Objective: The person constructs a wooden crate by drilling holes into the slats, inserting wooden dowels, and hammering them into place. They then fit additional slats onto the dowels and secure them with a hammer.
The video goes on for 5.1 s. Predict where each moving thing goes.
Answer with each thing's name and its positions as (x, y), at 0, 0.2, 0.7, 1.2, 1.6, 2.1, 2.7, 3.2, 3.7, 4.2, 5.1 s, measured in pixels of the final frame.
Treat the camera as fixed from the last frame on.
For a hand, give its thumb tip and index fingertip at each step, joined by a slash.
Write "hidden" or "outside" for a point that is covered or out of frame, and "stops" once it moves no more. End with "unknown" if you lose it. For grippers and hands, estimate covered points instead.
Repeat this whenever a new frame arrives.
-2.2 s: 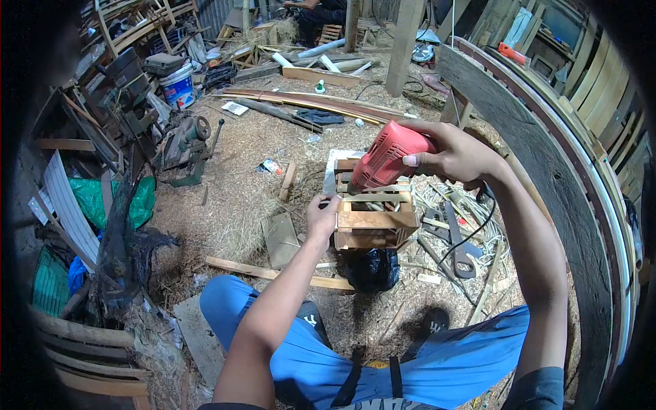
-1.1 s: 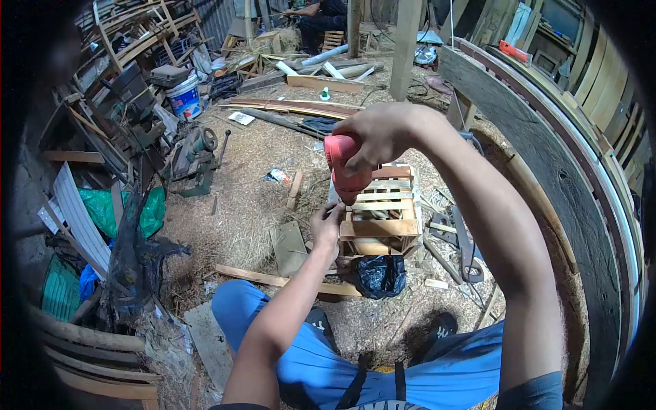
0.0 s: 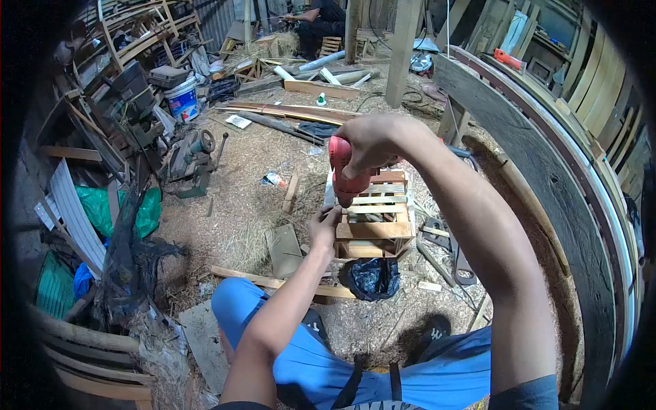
red electric drill: (347, 170) (348, 170) (351, 169) (348, 169) (351, 169) (358, 169) (419, 165) (453, 213) (440, 260) (420, 282) (416, 279)
right hand: (354, 176)/(348, 156) (353, 174)/(346, 156) (359, 173)/(351, 153) (354, 175)/(346, 155) (359, 173)/(353, 153) (359, 176)/(362, 151) (431, 165)/(428, 148) (471, 214)/(461, 209) (456, 260)/(441, 259) (433, 276)/(424, 277) (405, 281)/(424, 261)

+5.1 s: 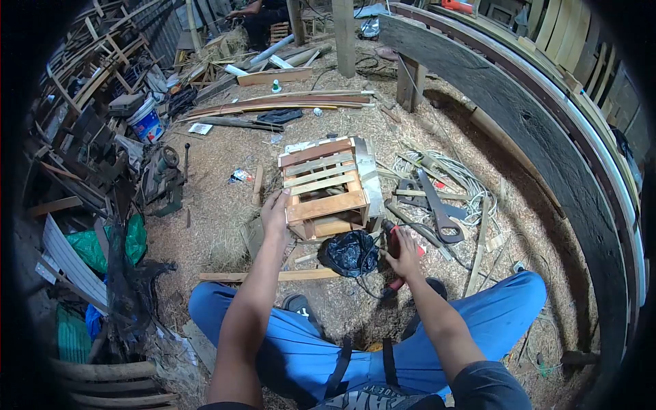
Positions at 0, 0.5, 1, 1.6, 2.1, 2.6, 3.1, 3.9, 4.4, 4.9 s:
small wooden dowel: hidden hidden hidden hidden hidden (363, 240) (360, 243) (313, 220) (290, 180) (287, 187)
right hand: (383, 250)/(398, 226) (354, 263)/(355, 238) (356, 251)/(355, 243) (360, 248)/(357, 244) (358, 249)/(359, 240) (362, 248)/(358, 244) (360, 245)/(359, 240) (321, 218)/(319, 215) (304, 182)/(292, 177) (302, 188)/(293, 180)

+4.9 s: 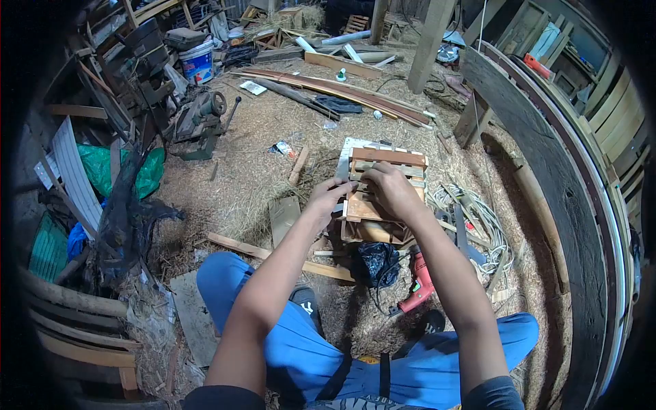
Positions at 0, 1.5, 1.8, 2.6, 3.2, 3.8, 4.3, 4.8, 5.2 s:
wooden-handled hammer: (443, 250) (443, 250) (443, 250) (443, 250) (443, 250) (438, 237) (440, 234) (475, 201) (466, 182)
right hand: (372, 188)/(367, 177) (371, 196)/(362, 182) (372, 197)/(362, 182) (459, 209)/(456, 200) (445, 241)/(444, 238) (429, 247)/(432, 243) (432, 242)/(434, 237) (460, 209)/(464, 203) (451, 198)/(453, 183)

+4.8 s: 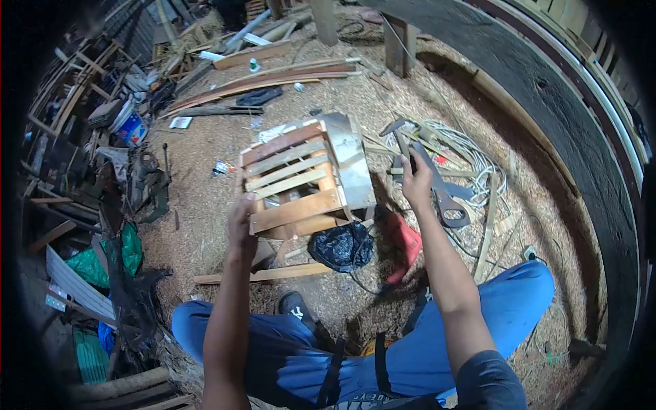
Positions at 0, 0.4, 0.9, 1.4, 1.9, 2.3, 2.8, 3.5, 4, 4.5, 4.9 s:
wooden-handled hammer: (403, 146) (318, 156) (203, 217) (198, 221) (217, 221) (203, 230) (220, 219) (188, 194) (165, 201) (162, 196) (168, 194)
right hand: (404, 155)/(408, 146) (358, 162)/(354, 142) (302, 201)/(252, 179) (287, 200)/(246, 178) (304, 197)/(259, 180) (297, 190)/(248, 170) (300, 201)/(258, 181) (295, 189)/(240, 164) (274, 178)/(221, 155) (265, 182)/(221, 149) (275, 185)/(226, 159)

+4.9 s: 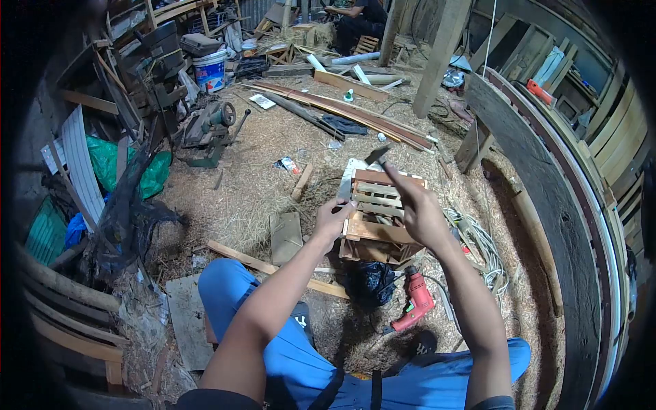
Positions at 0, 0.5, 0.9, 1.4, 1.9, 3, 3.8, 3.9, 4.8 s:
wooden-handled hammer: (386, 168) (398, 166) (393, 166) (392, 172) (378, 205) (390, 180) (384, 195) (395, 172) (389, 187)
right hand: (405, 208)/(384, 169) (411, 204)/(399, 162) (407, 199)/(395, 158) (406, 204)/(391, 169) (402, 226)/(378, 198) (407, 209)/(386, 177) (404, 216)/(380, 190) (412, 197)/(394, 160) (405, 222)/(384, 186)

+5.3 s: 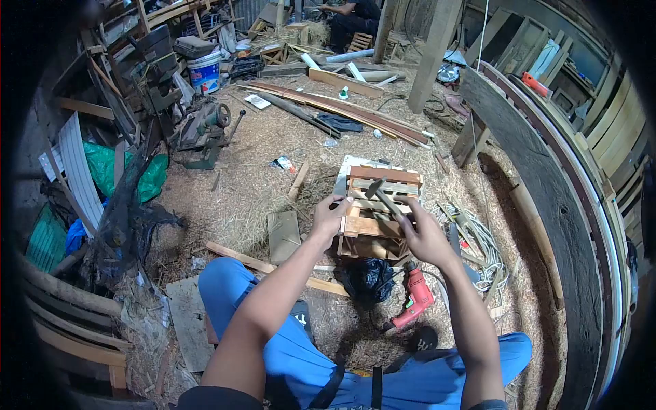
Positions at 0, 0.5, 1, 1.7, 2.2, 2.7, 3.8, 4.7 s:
wooden-handled hammer: (388, 203) (375, 271) (381, 249) (406, 271) (388, 255) stops
left hand: (351, 196)/(351, 199) (349, 195)/(349, 197) (350, 195)/(350, 198) (350, 195)/(350, 197) (351, 194)/(350, 197) (347, 195)/(348, 197) (334, 247)/(328, 246) (352, 244)/(347, 241)
right hand: (400, 215)/(400, 199) (393, 284)/(387, 267) (377, 253)/(378, 244) (375, 241)/(376, 235) (383, 262)/(382, 248) (395, 298)/(394, 293) (407, 294)/(406, 287) (422, 241)/(422, 236)

